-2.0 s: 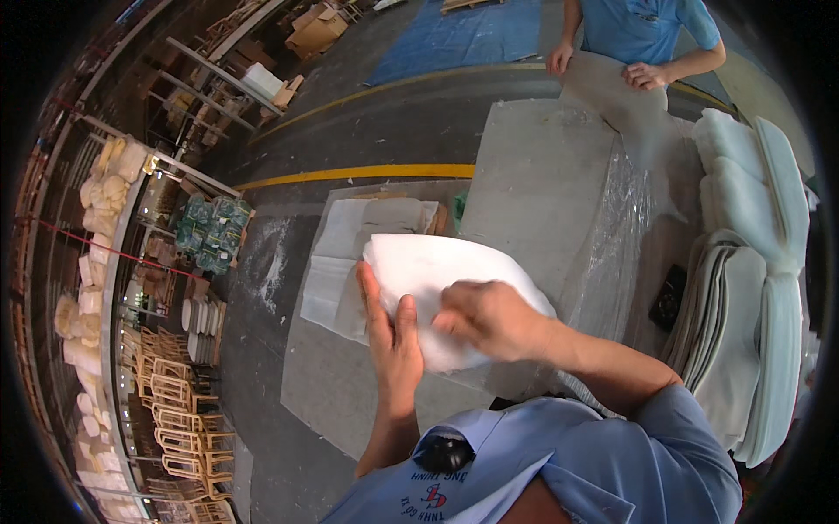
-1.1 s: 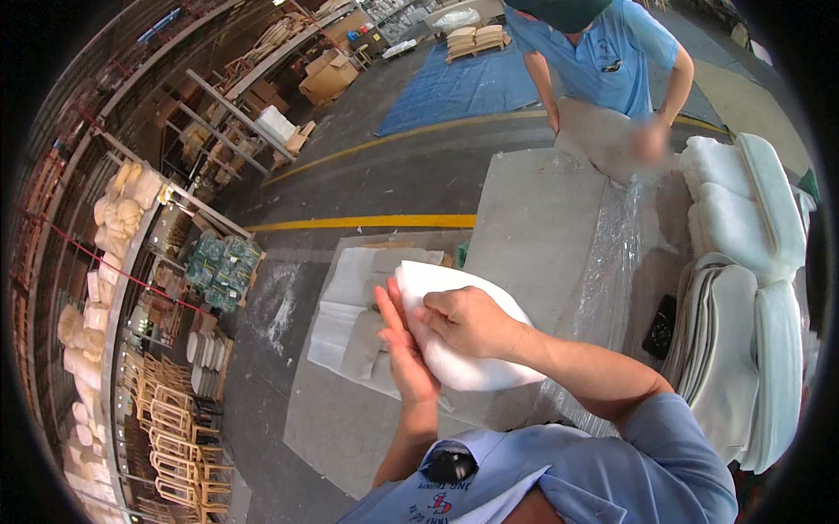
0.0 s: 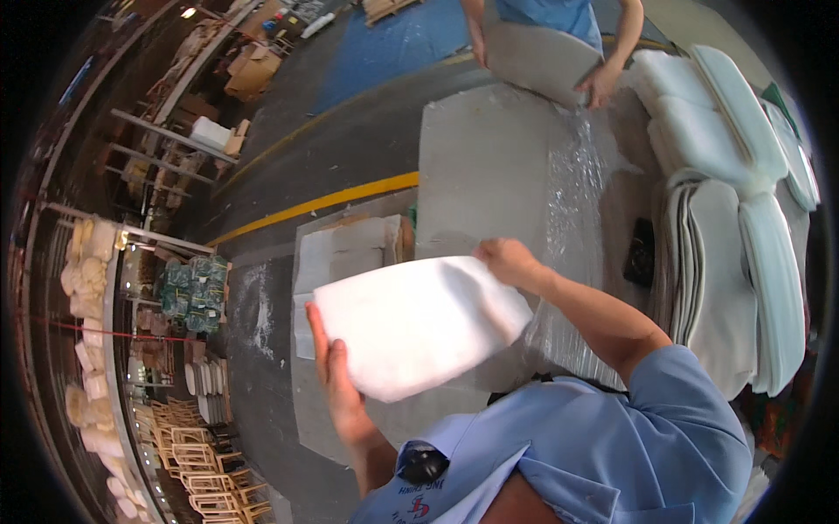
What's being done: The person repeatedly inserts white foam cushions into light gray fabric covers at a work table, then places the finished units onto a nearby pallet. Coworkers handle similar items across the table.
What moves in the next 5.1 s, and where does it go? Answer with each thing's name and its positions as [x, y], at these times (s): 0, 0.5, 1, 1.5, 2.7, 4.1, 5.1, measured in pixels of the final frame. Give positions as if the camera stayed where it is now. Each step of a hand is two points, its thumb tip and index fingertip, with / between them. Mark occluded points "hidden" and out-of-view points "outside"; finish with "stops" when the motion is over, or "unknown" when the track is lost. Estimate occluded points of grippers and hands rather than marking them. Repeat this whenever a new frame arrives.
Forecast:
white foam cushion: [413, 325] [416, 319] [413, 283] [406, 298] [503, 310] stops
left hand: [337, 340]/[314, 303] [319, 333]/[309, 299] [269, 273]/[313, 266] [308, 342]/[327, 323] [529, 328]/[526, 300] [446, 228]/[454, 231] [408, 289]/[417, 286]
right hand: [476, 253]/[476, 255] [533, 313]/[529, 299] [507, 298]/[506, 273] [464, 263]/[465, 241] [531, 284]/[505, 287] [467, 228]/[473, 206] [624, 263]/[630, 260]

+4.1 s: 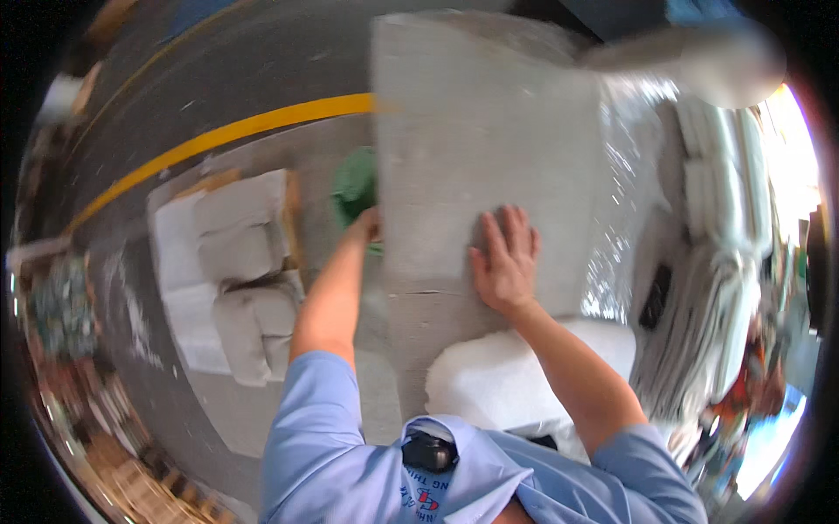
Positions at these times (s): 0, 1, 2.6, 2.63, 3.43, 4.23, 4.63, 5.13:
white foam cushion: [524, 376] [524, 376] [580, 426] [579, 426] [569, 423] [548, 413] stops
light gray fabric cover: [718, 327] [718, 327] [718, 327] [718, 327] [701, 345] [754, 449] [695, 435] [701, 420]
left hand: [394, 205]/[404, 208] [391, 356]/[388, 331] [555, 441]/[578, 411] [554, 442]/[575, 412] [547, 437]/[566, 417] [566, 421]/[582, 375] [660, 401]/[643, 363] [652, 442]/[662, 389]
right hand: [476, 249]/[488, 214] [649, 319]/[649, 311] [631, 418]/[622, 403] [631, 419]/[620, 405] [707, 306]/[701, 301] [734, 451]/[729, 435] [732, 432]/[737, 397] [720, 419]/[723, 400]

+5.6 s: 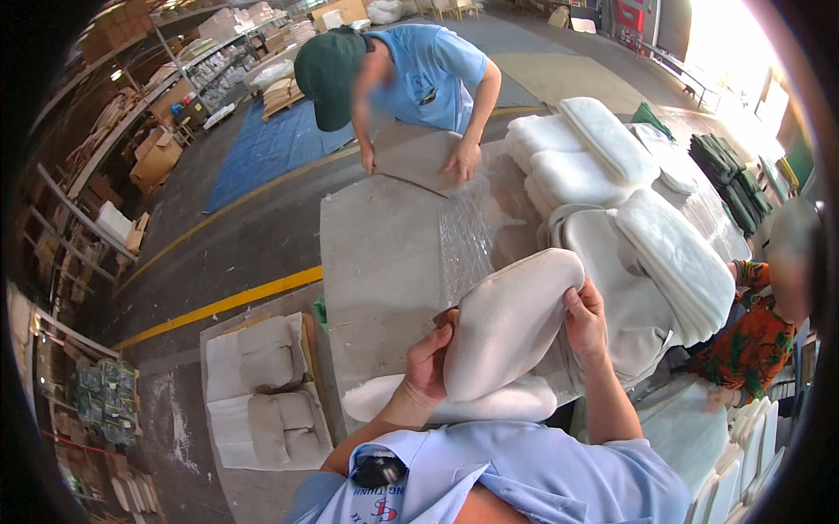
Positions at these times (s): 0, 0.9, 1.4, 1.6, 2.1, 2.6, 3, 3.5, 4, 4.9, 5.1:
light gray fabric cover: [509, 325] [484, 308] [497, 380] [477, 366] [472, 375] [472, 381] [470, 374] [444, 374] [405, 380] [422, 390] [426, 377]
left hand: [440, 327]/[465, 311] [377, 340]/[412, 312] [430, 382]/[446, 367] [409, 381]/[422, 372] [391, 379]/[404, 383] [373, 388]/[393, 379] [399, 398]/[418, 380] [375, 395]/[385, 387] [345, 397]/[352, 396] [381, 405]/[376, 389] [383, 396]/[381, 385]
right hand: [570, 287]/[562, 280] [555, 296]/[553, 294] [492, 333]/[494, 337] [401, 334]/[403, 335] [408, 379]/[416, 381] [414, 397]/[411, 391] [405, 394]/[403, 388] [382, 390]/[385, 384] [351, 373]/[351, 378] [524, 411]/[504, 365] [520, 387]/[508, 374]

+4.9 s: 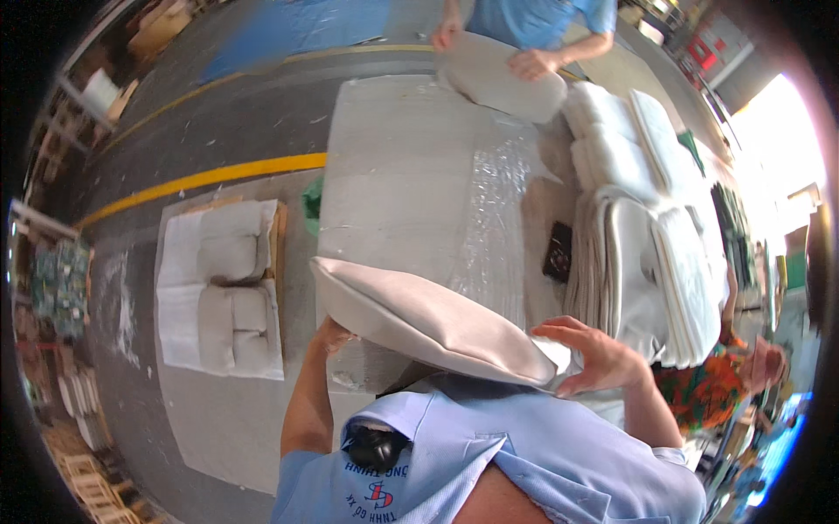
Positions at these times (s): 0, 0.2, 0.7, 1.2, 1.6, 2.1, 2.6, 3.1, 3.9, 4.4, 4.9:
light gray fabric cover: [426, 327] [434, 314] [442, 293] [412, 307] [371, 327] [371, 325] [361, 344] [378, 355] [363, 388] [347, 418] [322, 396]
left hand: [363, 329]/[360, 309] [368, 319]/[367, 306] [371, 311]/[373, 308] [345, 299]/[348, 291] unknown
right hand: [550, 387]/[535, 329] [545, 357]/[537, 339] [552, 323]/[552, 312] [515, 371]/[519, 364] [463, 407]/[470, 400] [444, 406]/[452, 397] [429, 409]/[438, 404] [431, 410]/[441, 407] [405, 400]/[400, 366] [386, 421]/[370, 397] [338, 429]/[342, 421]

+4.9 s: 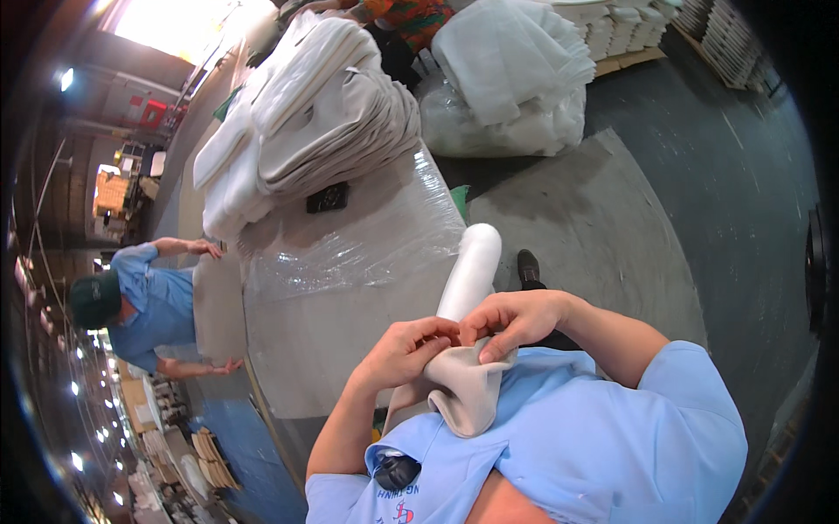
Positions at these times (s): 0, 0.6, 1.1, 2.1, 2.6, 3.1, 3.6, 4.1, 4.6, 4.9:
light gray fabric cover: [461, 386] [441, 369] [436, 347] [450, 350] [447, 359] [450, 351] [439, 352] [446, 346] [435, 348] [445, 342]
left hand: [443, 342]/[457, 330] [410, 338]/[415, 334] [420, 276]/[426, 272] [464, 306]/[460, 305] [465, 332]/[455, 323] [456, 326]/[453, 314] [474, 308]/[460, 310] [480, 300]/[471, 295] [476, 312]/[459, 304] [483, 301]/[466, 292]
right hand: [481, 365]/[476, 362] [460, 340]/[454, 334] [465, 290]/[463, 280] [482, 333]/[469, 315] [481, 337]/[471, 325] [490, 316]/[467, 315] [480, 326]/[477, 317] [482, 321]/[480, 314] [479, 307]/[494, 302] [479, 308]/[486, 305]

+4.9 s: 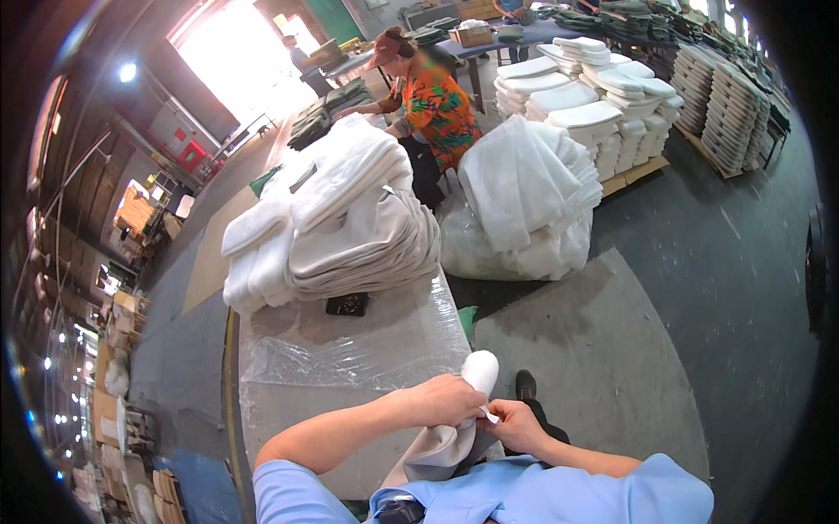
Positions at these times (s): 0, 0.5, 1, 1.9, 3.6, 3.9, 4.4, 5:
light gray fabric cover: [440, 449] [430, 451] [435, 447] [439, 434] [454, 386] [462, 403] [478, 417] [489, 420]
left hand: [479, 418]/[464, 409] [470, 416]/[458, 403] [469, 412]/[459, 400] [472, 389]/[464, 381] [486, 348]/[488, 359] [488, 356]/[488, 373] [500, 359]/[493, 375] [505, 356]/[498, 370]
right hand: [475, 423]/[481, 421] [474, 421]/[478, 419] [473, 428]/[474, 432] [477, 398]/[473, 388] [495, 357]/[491, 364] [490, 373]/[486, 380] [505, 366]/[494, 374] [507, 366]/[496, 374]

